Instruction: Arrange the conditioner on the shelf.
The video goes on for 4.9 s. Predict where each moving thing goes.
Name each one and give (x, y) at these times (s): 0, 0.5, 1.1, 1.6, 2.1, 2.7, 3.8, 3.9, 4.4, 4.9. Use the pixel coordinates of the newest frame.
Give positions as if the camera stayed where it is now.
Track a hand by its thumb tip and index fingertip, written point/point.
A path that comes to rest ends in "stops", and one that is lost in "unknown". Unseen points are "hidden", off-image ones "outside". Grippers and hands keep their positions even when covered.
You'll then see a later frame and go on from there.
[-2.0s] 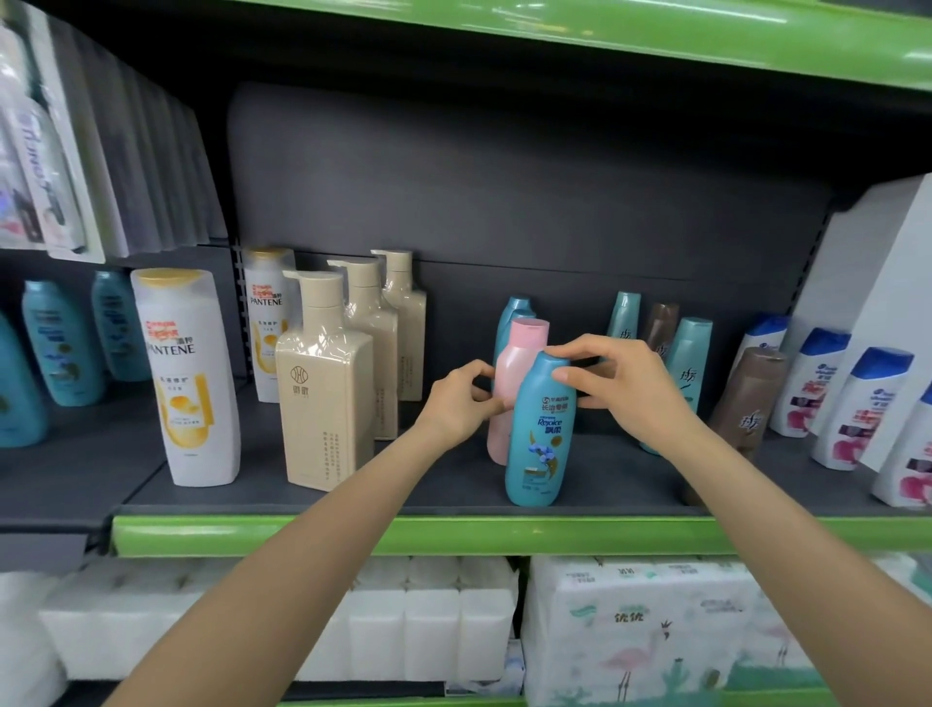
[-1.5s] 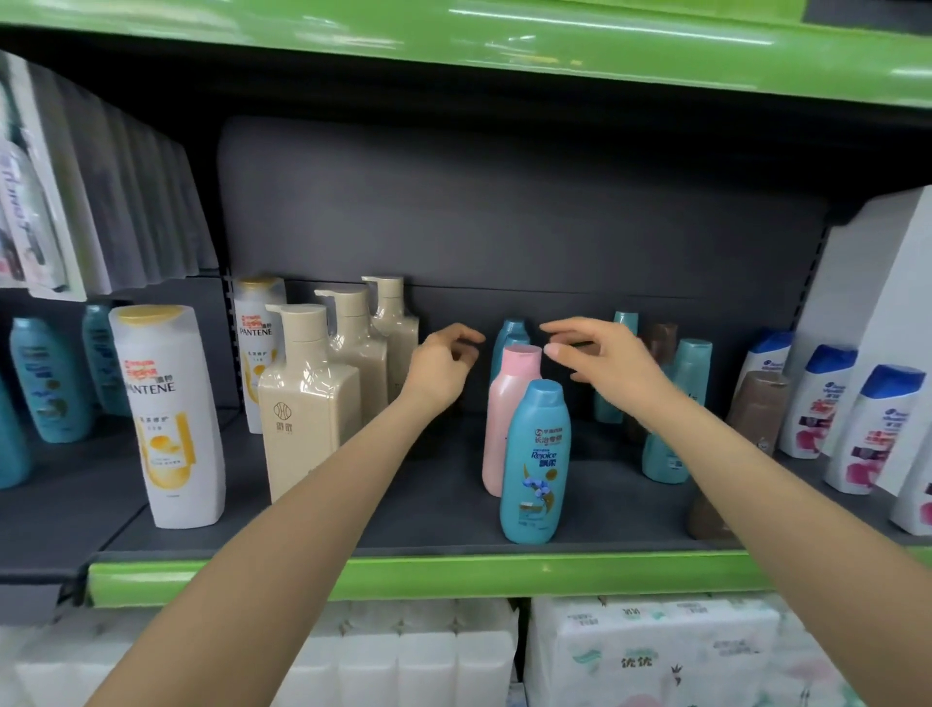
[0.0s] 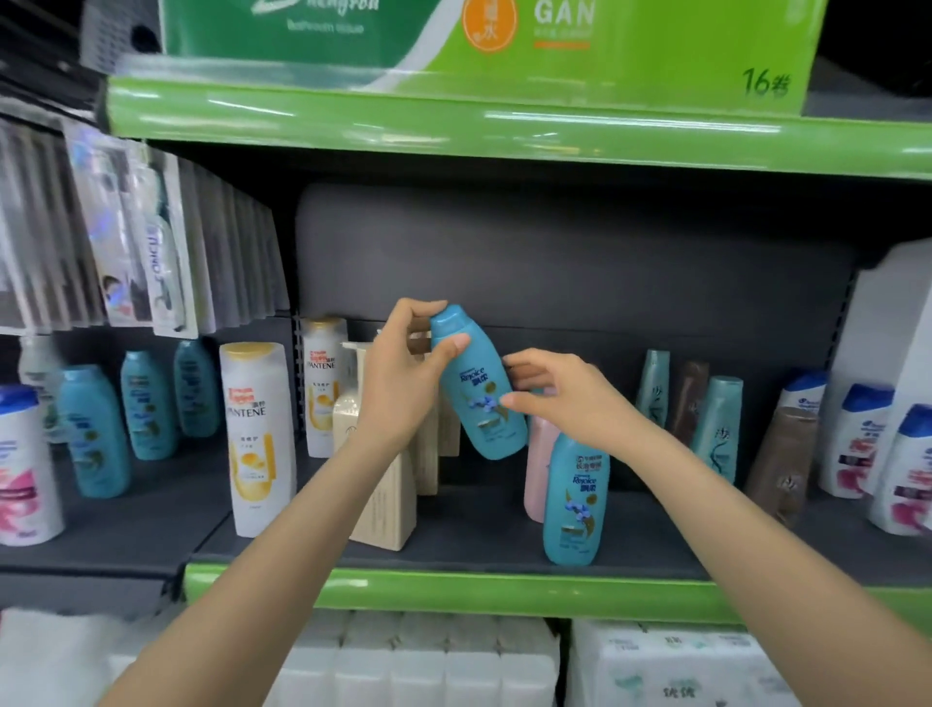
blue Rejoice conditioner bottle: (479, 385) (442, 419) (449, 424) (457, 440) (457, 427) (501, 424) (525, 424) (526, 424) (535, 408) (535, 408)
left hand: (463, 329)/(447, 309) (394, 407)/(398, 385) (394, 451)/(380, 416) (388, 418)/(401, 406) (438, 351)/(436, 327) (511, 372)/(503, 356) (529, 415)/(525, 395) (529, 415)/(525, 395) (513, 385)/(516, 370) (521, 390)/(528, 386)
right hand: (498, 401)/(491, 364) (508, 441)/(494, 391) (544, 442)/(533, 386) (536, 434)/(538, 413) (554, 416)/(554, 413) (561, 392)/(549, 376) (563, 395)/(549, 383) (563, 396)/(550, 383) (579, 365)/(570, 359) (546, 368)/(547, 357)

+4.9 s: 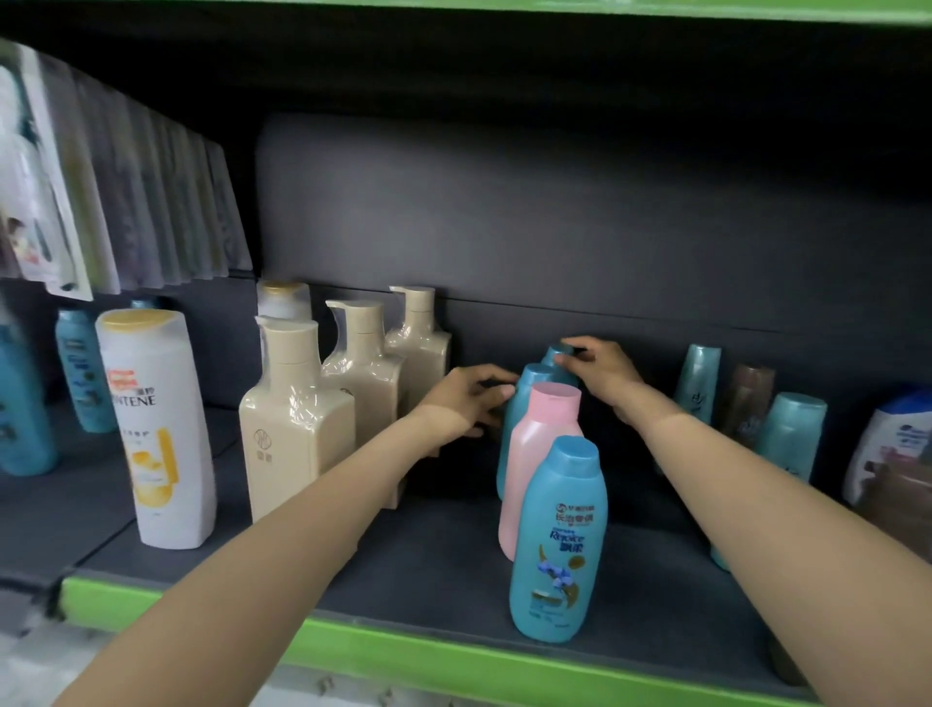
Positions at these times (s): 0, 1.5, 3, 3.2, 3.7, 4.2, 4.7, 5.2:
blue Rejoice conditioner bottle: (559, 367) (651, 546) (496, 482) (530, 469) (677, 408) (627, 436) (585, 416) (557, 394)
left hand: (511, 388)/(522, 384) (637, 474)/(645, 416) (407, 572)/(420, 463) (450, 532)/(480, 489) (490, 390)/(508, 388) (516, 392)/(538, 368) (505, 385)/(530, 364) (504, 416)/(527, 396)
right hand: (553, 359)/(558, 345) (733, 406)/(721, 409) (631, 466)/(602, 403) (617, 446)/(614, 379) (743, 325)/(741, 295) (624, 383)/(648, 349) (581, 391)/(594, 361) (560, 386)/(569, 367)

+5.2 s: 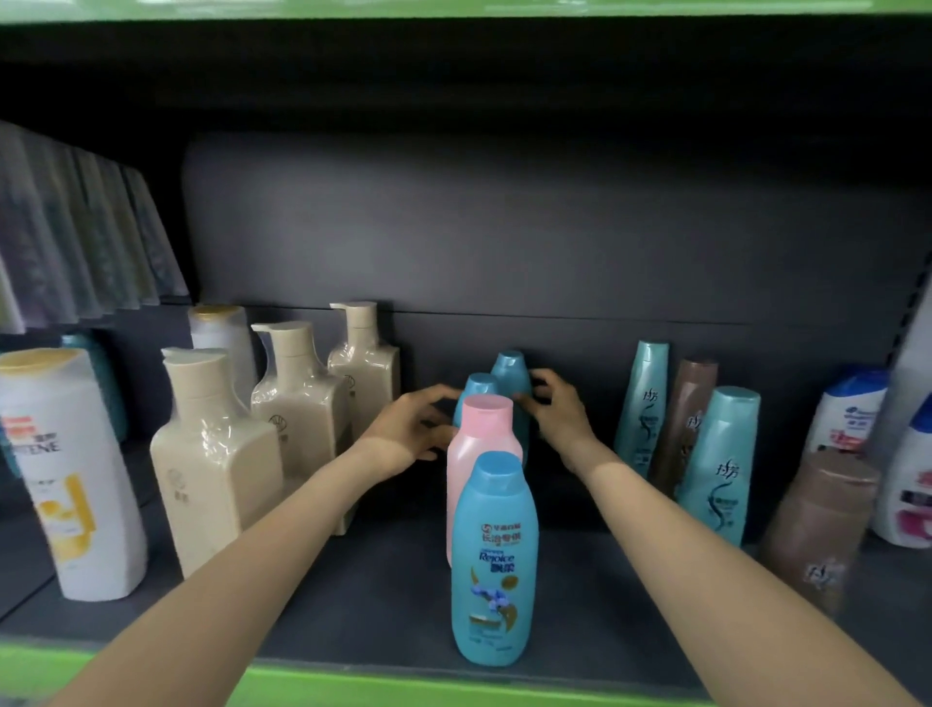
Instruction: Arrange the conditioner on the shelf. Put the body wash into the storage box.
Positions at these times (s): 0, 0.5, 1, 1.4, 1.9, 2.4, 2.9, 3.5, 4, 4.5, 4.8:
blue Rejoice conditioner bottle: (513, 401) (499, 374) stops
beige pump body wash bottle: (218, 481) (218, 481) (218, 481) (218, 481) (218, 481) (201, 516) (227, 514) (201, 490) (167, 516) (185, 520) (174, 516)
left hand: (451, 429)/(471, 408) (448, 416)/(470, 379) (438, 408)/(447, 393) (365, 398)/(370, 384) (179, 460)/(170, 387) (135, 501)/(135, 407) (148, 555)/(175, 469) (132, 511)/(154, 434) (58, 519)/(84, 458) (87, 543)/(93, 441) (28, 574)/(46, 465)
right hand: (512, 393)/(522, 372) (504, 392)/(503, 369) (525, 355)/(524, 346) (419, 339)/(403, 339) (210, 402)/(245, 353) (118, 386)/(173, 357) (183, 362)/(250, 352) (158, 351)/(218, 344) (136, 485)/(183, 391) (7, 492)/(220, 421) (97, 465)/(213, 416)

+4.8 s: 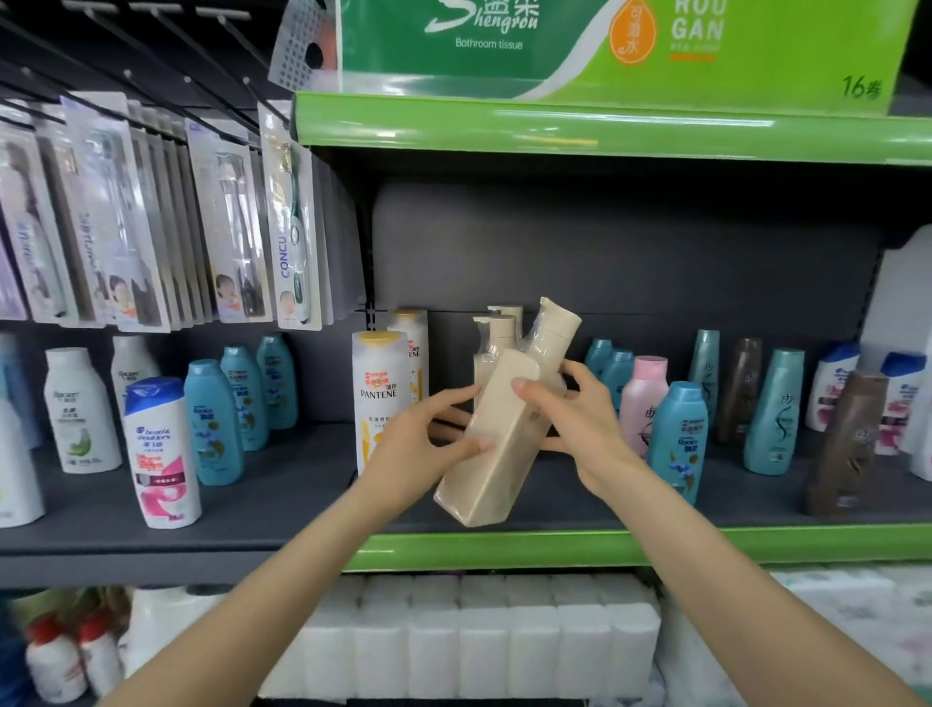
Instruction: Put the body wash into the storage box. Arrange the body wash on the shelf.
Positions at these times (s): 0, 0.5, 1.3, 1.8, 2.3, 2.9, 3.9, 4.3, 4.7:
beige pump body wash bottle: (504, 426) (509, 437) (589, 462) outside outside outside outside outside outside
left hand: (492, 438)/(485, 381) (503, 445)/(495, 401) (608, 464)/(593, 375) outside outside outside outside outside outside
right hand: (510, 381)/(535, 361) (532, 392)/(523, 372) (622, 436)/(623, 393) outside outside outside outside outside outside

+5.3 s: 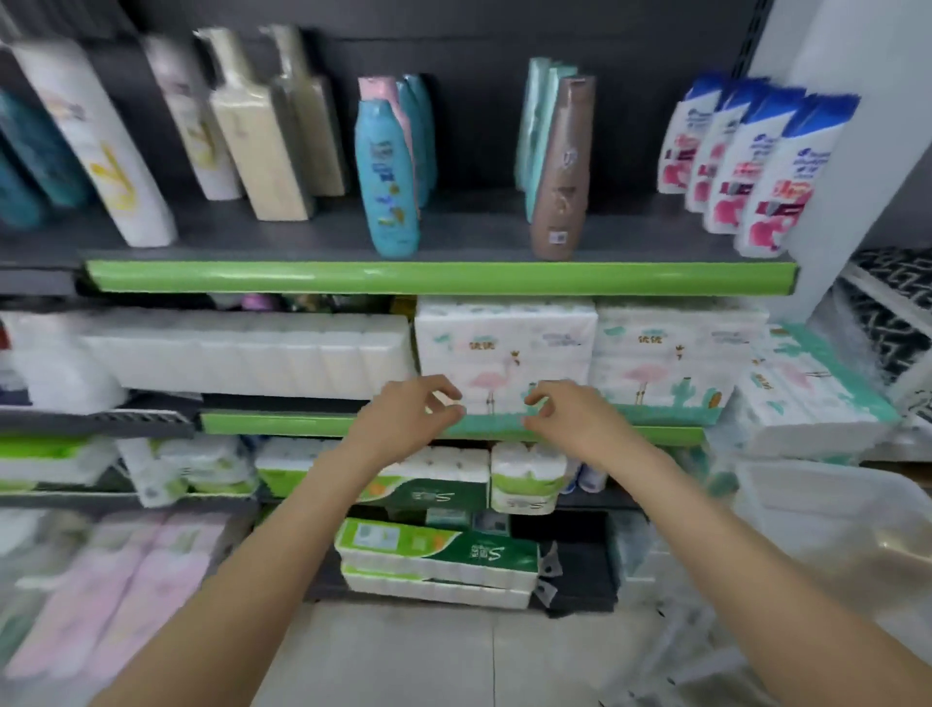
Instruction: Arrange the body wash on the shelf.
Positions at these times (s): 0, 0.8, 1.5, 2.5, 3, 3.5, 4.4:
beige pump body wash bottle: (259, 139) (259, 139) (259, 146) (248, 149) (214, 135) (205, 91) (209, 94)
left hand: (466, 403)/(463, 397) (131, 150)/(143, 144) (213, 107)/(207, 78) (241, 148)/(225, 109) (206, 147)/(187, 86) (200, 137)/(141, 39) (182, 166)/(147, 70)
right hand: (515, 413)/(520, 397) (203, 161)/(206, 152) (231, 92)/(246, 70) (206, 34)/(227, 11) (212, 14)/outside (233, 25)/outside (218, 43)/(253, 13)

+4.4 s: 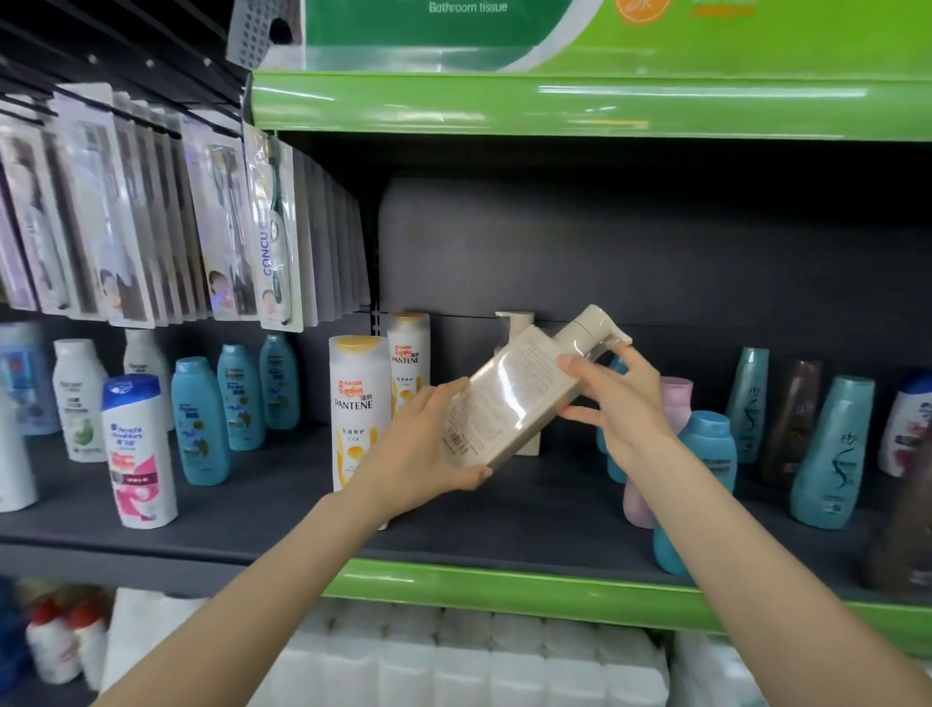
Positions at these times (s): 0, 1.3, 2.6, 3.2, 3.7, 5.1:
beige pump body wash bottle: (517, 394) (514, 381) (528, 419) (522, 423) stops
beige pump body wash bottle: (517, 357) (517, 357) (517, 357) (517, 357) (517, 357) (589, 430)
left hand: (494, 474)/(470, 373) (498, 427)/(495, 358) (515, 447)/(498, 385) (532, 353)/(529, 322) (532, 362)/(529, 325) (528, 360)/(528, 324)
right hand: (560, 359)/(583, 331) (512, 390)/(531, 359) (537, 415)/(553, 362) (538, 414)/(547, 366) (528, 331)/(528, 300) (571, 326)/(598, 333)

